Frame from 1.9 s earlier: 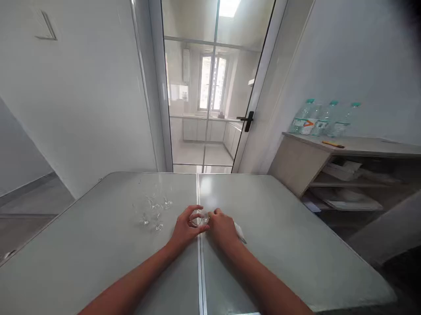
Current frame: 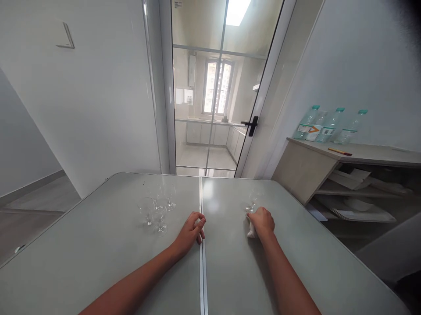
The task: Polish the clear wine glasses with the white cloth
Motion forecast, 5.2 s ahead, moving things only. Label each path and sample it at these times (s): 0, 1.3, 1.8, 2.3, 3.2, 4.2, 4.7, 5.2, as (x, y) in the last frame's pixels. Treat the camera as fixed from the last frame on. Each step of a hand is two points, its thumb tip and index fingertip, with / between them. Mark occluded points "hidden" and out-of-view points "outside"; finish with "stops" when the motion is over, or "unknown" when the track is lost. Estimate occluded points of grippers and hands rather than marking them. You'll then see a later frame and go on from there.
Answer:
white cloth: (252, 230) (209, 220) (203, 212) (188, 231) (210, 231) (213, 205) (218, 220) (217, 219)
clear wine glass: (159, 219) (159, 219) (159, 219) (165, 211) (194, 213) (206, 214) (213, 222) (211, 219)
left hand: (205, 219)/(205, 224) (205, 207)/(208, 208) unknown
right hand: (250, 213)/(254, 214) (168, 223)/(173, 220) (162, 217)/(159, 202) (175, 204)/(176, 205) (217, 224)/(209, 212) (217, 209)/(221, 211) (219, 218)/(211, 209) (217, 213)/(211, 209)

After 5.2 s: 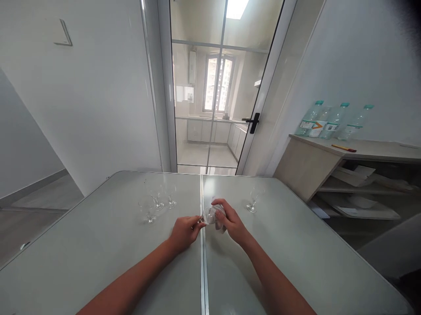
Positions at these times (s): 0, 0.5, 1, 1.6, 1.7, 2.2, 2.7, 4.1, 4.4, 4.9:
white cloth: (218, 217) (220, 217) (219, 220) (217, 217) (218, 217) (222, 206) (220, 215) (229, 199) (214, 212) (212, 217)
left hand: (206, 225)/(203, 230) (209, 224)/(211, 240) (210, 225)/(204, 239) (208, 224)/(204, 235) (209, 225)/(203, 239) (209, 224)/(204, 237) (209, 226)/(210, 241) (208, 226)/(209, 236) (209, 228)/(204, 240) (206, 224)/(207, 235)
right hand: (218, 211)/(212, 207) (225, 212)/(215, 211) (219, 205)/(210, 205) (222, 203)/(214, 200) (220, 206)/(212, 203) (222, 210)/(214, 209) (226, 209)/(217, 208) (237, 196)/(229, 191) (224, 203)/(214, 203) (221, 203)/(212, 204)

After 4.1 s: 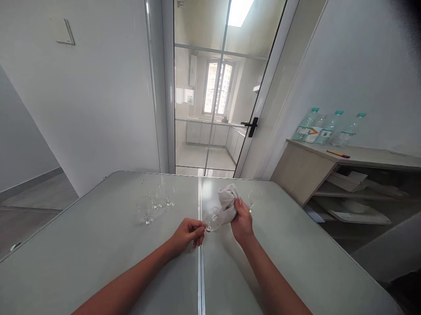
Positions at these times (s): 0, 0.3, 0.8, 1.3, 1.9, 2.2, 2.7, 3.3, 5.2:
white cloth: (227, 201) (212, 214) (210, 219) (206, 235) (208, 203) (204, 209) (217, 230) (210, 206) (202, 234)
clear wine glass: (214, 219) (212, 226) (209, 222) (215, 242) (202, 214) (201, 219) (213, 228) (204, 212) (194, 214)
left hand: (206, 228)/(207, 238) (207, 230)/(202, 242) (204, 225)/(204, 237) (204, 244)/(202, 246) (197, 213)/(199, 222) (199, 226)/(197, 231) (207, 232)/(206, 239) (200, 215)/(200, 226) (195, 214)/(197, 206)
right hand: (236, 198)/(227, 193) (223, 205)/(212, 205) (220, 205)/(211, 206) (214, 218)/(210, 225) (210, 215)/(203, 203) (205, 226)/(194, 220) (218, 211)/(211, 217) (207, 219)/(207, 201) (197, 229)/(194, 227)

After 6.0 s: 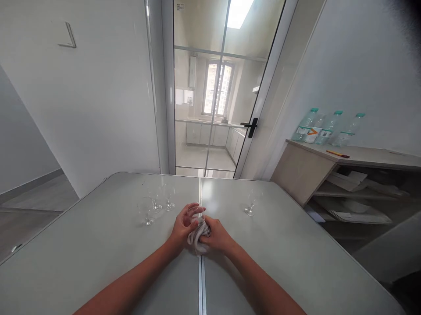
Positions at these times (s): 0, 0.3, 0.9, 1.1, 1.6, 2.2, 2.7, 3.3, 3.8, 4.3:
white cloth: (199, 236) (199, 238) (199, 241) (200, 244) (204, 231) (206, 224) (209, 235) (206, 232) (206, 231) (201, 241)
left hand: (198, 222)/(197, 206) (194, 217)/(196, 205) (195, 219)/(200, 207) (189, 212)/(199, 207) (197, 222)/(202, 207) (194, 217)/(194, 201) (200, 226)/(199, 205) (197, 221)/(194, 202) (197, 221)/(194, 202) (200, 227)/(199, 206)
right hand: (201, 238)/(199, 231) (201, 233)/(200, 232) (200, 236)/(199, 236) (201, 225)/(199, 233) (203, 219)/(199, 218) (210, 214)/(208, 216) (203, 222)/(204, 224) (203, 222)/(202, 220) (207, 225)/(206, 218) (202, 225)/(199, 219)

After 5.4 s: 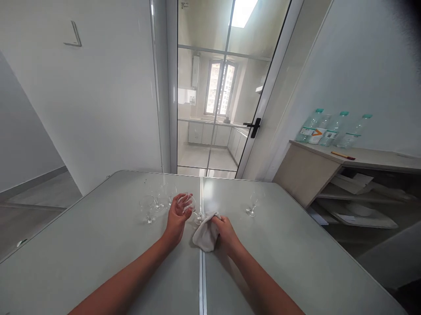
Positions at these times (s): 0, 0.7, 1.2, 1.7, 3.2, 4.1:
white cloth: (206, 234) (217, 251) (219, 258) (239, 244) (250, 232) (249, 230)
clear wine glass: (187, 207) (193, 216) (205, 218) (231, 219) (248, 204) (250, 202)
left hand: (192, 209)/(186, 197) (198, 216)/(192, 200) (208, 231)/(206, 209) (205, 220)/(205, 211) (205, 218)/(206, 216) (206, 221)/(206, 218)
right hand: (210, 217)/(209, 222) (202, 227)/(203, 214) (207, 231)/(206, 233) (230, 222)/(229, 221) (244, 210)/(245, 211) (246, 208)/(249, 206)

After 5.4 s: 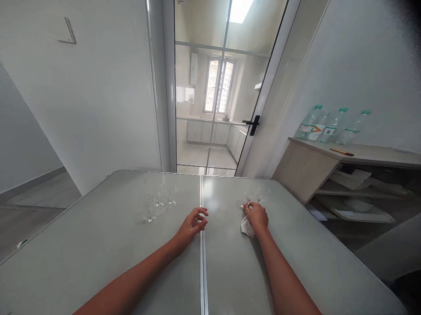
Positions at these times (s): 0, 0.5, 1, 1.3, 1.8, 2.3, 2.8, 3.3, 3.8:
white cloth: (247, 227) (246, 226) (246, 225) (246, 225) (247, 228) (220, 223) (193, 215) (221, 241) (206, 220)
clear wine glass: (171, 195) (171, 195) (171, 195) (171, 195) (171, 195) (171, 195) (174, 195) (206, 223) (191, 210)
left hand: (207, 220)/(207, 217) (206, 220)/(208, 217) (206, 220)/(207, 217) (206, 220)/(208, 217) (206, 220)/(208, 217) (197, 209)/(201, 215) (196, 210)/(195, 213) (209, 224)/(207, 218) (202, 214)/(195, 208)
right hand: (245, 205)/(247, 207) (245, 204)/(246, 207) (244, 205)/(246, 207) (244, 204)/(246, 207) (245, 206)/(249, 204) (209, 196)/(209, 194) (184, 189)/(185, 190) (216, 209)/(212, 207) (213, 214)/(208, 209)

